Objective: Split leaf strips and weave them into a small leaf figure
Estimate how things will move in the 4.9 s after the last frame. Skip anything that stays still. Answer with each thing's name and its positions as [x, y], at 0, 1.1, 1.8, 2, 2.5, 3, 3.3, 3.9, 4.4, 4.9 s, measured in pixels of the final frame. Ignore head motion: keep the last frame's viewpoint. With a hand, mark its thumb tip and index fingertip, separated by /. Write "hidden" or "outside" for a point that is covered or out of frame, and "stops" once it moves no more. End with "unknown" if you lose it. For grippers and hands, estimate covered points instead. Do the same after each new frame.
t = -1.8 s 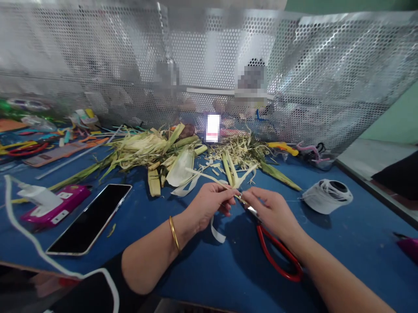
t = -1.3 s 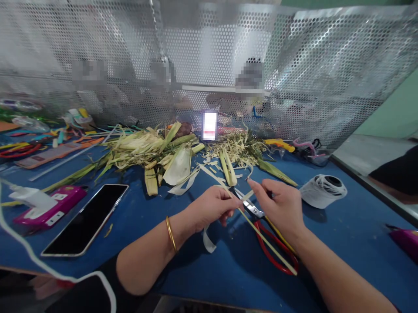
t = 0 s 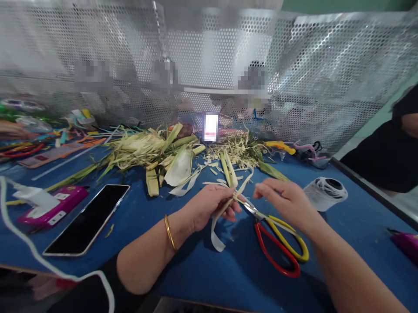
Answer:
pale woven leaf strips: [234, 197] [235, 194] [240, 188] [239, 188] [236, 197] [237, 197] [234, 192] [232, 189] [229, 188] [245, 215]
left hand: [242, 190]/[245, 203] [241, 198]/[243, 195] [229, 177]/[229, 193] [230, 178]/[225, 186] [248, 195]/[239, 205] [244, 194]/[244, 204] [241, 191]/[244, 196] [237, 187]/[244, 192] [233, 185]/[238, 189] [254, 222]/[258, 234]
right hand: [254, 185]/[256, 200] [244, 194]/[241, 200] [250, 187]/[247, 192] [251, 188]/[245, 191] [250, 193]/[240, 199] [251, 192]/[243, 196] [254, 188]/[248, 187] [244, 193]/[237, 191] [243, 194]/[244, 202] [241, 196]/[243, 206]

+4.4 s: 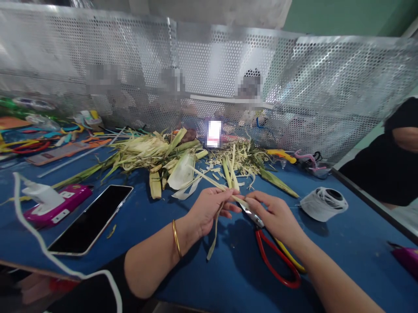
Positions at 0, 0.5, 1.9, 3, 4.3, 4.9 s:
pale woven leaf strips: [232, 194] [248, 221] [235, 200] [241, 198] [232, 192] [231, 188]
left hand: [236, 191]/[241, 195] [257, 229]/[260, 242] [238, 196]/[248, 199] [250, 200]/[247, 211] [237, 192]/[237, 200] [232, 189]/[230, 198]
right hand: [246, 200]/[246, 209] [245, 202]/[246, 212] [243, 194]/[246, 205] [251, 199]/[244, 200] [238, 212]/[233, 213] [259, 190]/[258, 189]

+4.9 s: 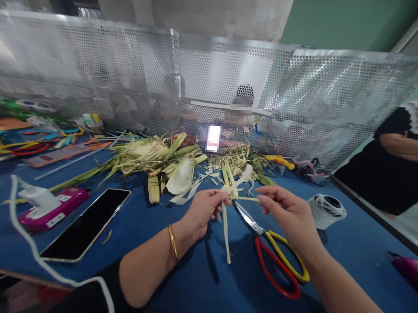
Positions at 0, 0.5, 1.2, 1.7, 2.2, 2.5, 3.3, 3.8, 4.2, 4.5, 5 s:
pale woven leaf strips: [230, 194] [235, 199] [239, 201] [240, 204] [240, 202] [240, 204] [239, 204] [237, 202] [249, 224] [249, 224] [255, 236]
left hand: [231, 194]/[229, 203] [241, 201]/[240, 209] [247, 204]/[242, 212] [252, 206]/[245, 214] [251, 204]/[245, 211] [249, 208]/[246, 214] [246, 207]/[245, 217] [241, 204]/[241, 213] [250, 228]/[246, 241] [254, 233]/[250, 244] [256, 242]/[248, 255]
right hand: [258, 196]/[256, 194] [256, 194]/[251, 198] [248, 201]/[248, 212] [245, 203]/[247, 203] [248, 201]/[249, 207] [247, 201]/[248, 209] [247, 205]/[245, 208] [247, 205]/[246, 209] [243, 208]/[251, 221] [249, 196]/[255, 211] [239, 206]/[250, 219]

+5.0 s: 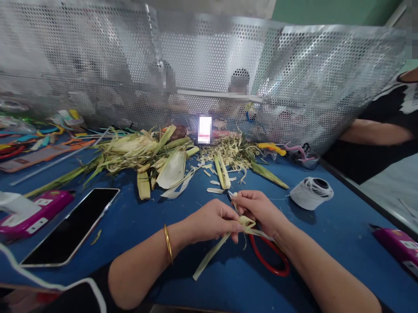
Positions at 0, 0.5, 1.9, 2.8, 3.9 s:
pale woven leaf strips: [245, 223] [243, 225] [225, 195] [220, 194] [230, 197]
left hand: [246, 229]/[238, 242] [248, 220]/[231, 239] [231, 197]/[233, 202] [232, 192]/[232, 200] [236, 196]/[237, 208]
right hand: [229, 196]/[240, 208] [231, 194]/[239, 205] [242, 189]/[237, 190] [224, 231]/[216, 235] [235, 188]/[232, 198]

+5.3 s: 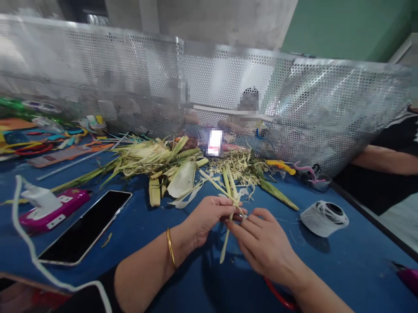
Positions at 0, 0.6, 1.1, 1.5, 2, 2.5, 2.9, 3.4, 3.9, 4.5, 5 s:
pale woven leaf strips: [235, 204] [235, 202] [235, 203] [235, 204] [241, 213] [248, 234] [237, 206] [234, 206] [234, 203] [234, 204] [243, 217]
left hand: [245, 210]/[247, 213] [242, 208]/[244, 209] [239, 203]/[238, 211] [239, 201]/[243, 211] [245, 213]/[244, 224] [260, 237]/[255, 253] [247, 215]/[247, 215] [241, 213]/[243, 208] [242, 209]/[242, 204] [240, 202]/[240, 209] [249, 217]/[249, 223]
right hand: [240, 230]/[226, 222] [242, 227]/[234, 223] [245, 213]/[254, 239] [253, 203]/[254, 223] [254, 201]/[260, 224] [242, 214]/[241, 218] [237, 236]/[224, 230] [237, 240]/[234, 253] [245, 223]/[240, 214] [248, 210]/[245, 221] [245, 207]/[244, 213]

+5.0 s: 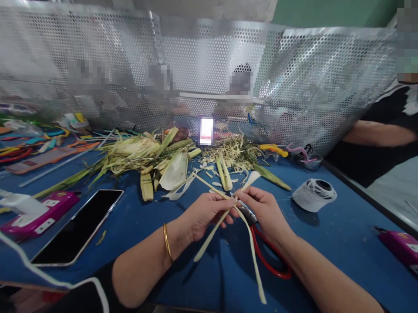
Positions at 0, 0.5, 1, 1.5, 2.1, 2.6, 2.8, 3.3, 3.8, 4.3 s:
pale woven leaf strips: [234, 203] [228, 196] [226, 193] [240, 230] [221, 196] [225, 198] [229, 201] [229, 196] [226, 196] [236, 200]
left hand: [239, 202]/[240, 208] [231, 194]/[233, 201] [228, 194]/[231, 198] [253, 234]/[243, 247] [220, 187]/[229, 191] [229, 190]/[235, 201] [235, 194]/[239, 201] [234, 195]/[234, 199] [230, 197]/[227, 198] [242, 209]/[241, 209]
right hand: [235, 193]/[235, 199] [228, 202]/[229, 207] [231, 201]/[235, 210] [232, 202]/[234, 210] [229, 212]/[229, 222] [231, 209]/[225, 213] [236, 193]/[237, 198] [233, 193]/[237, 201] [233, 208]/[225, 211] [239, 195]/[241, 204]

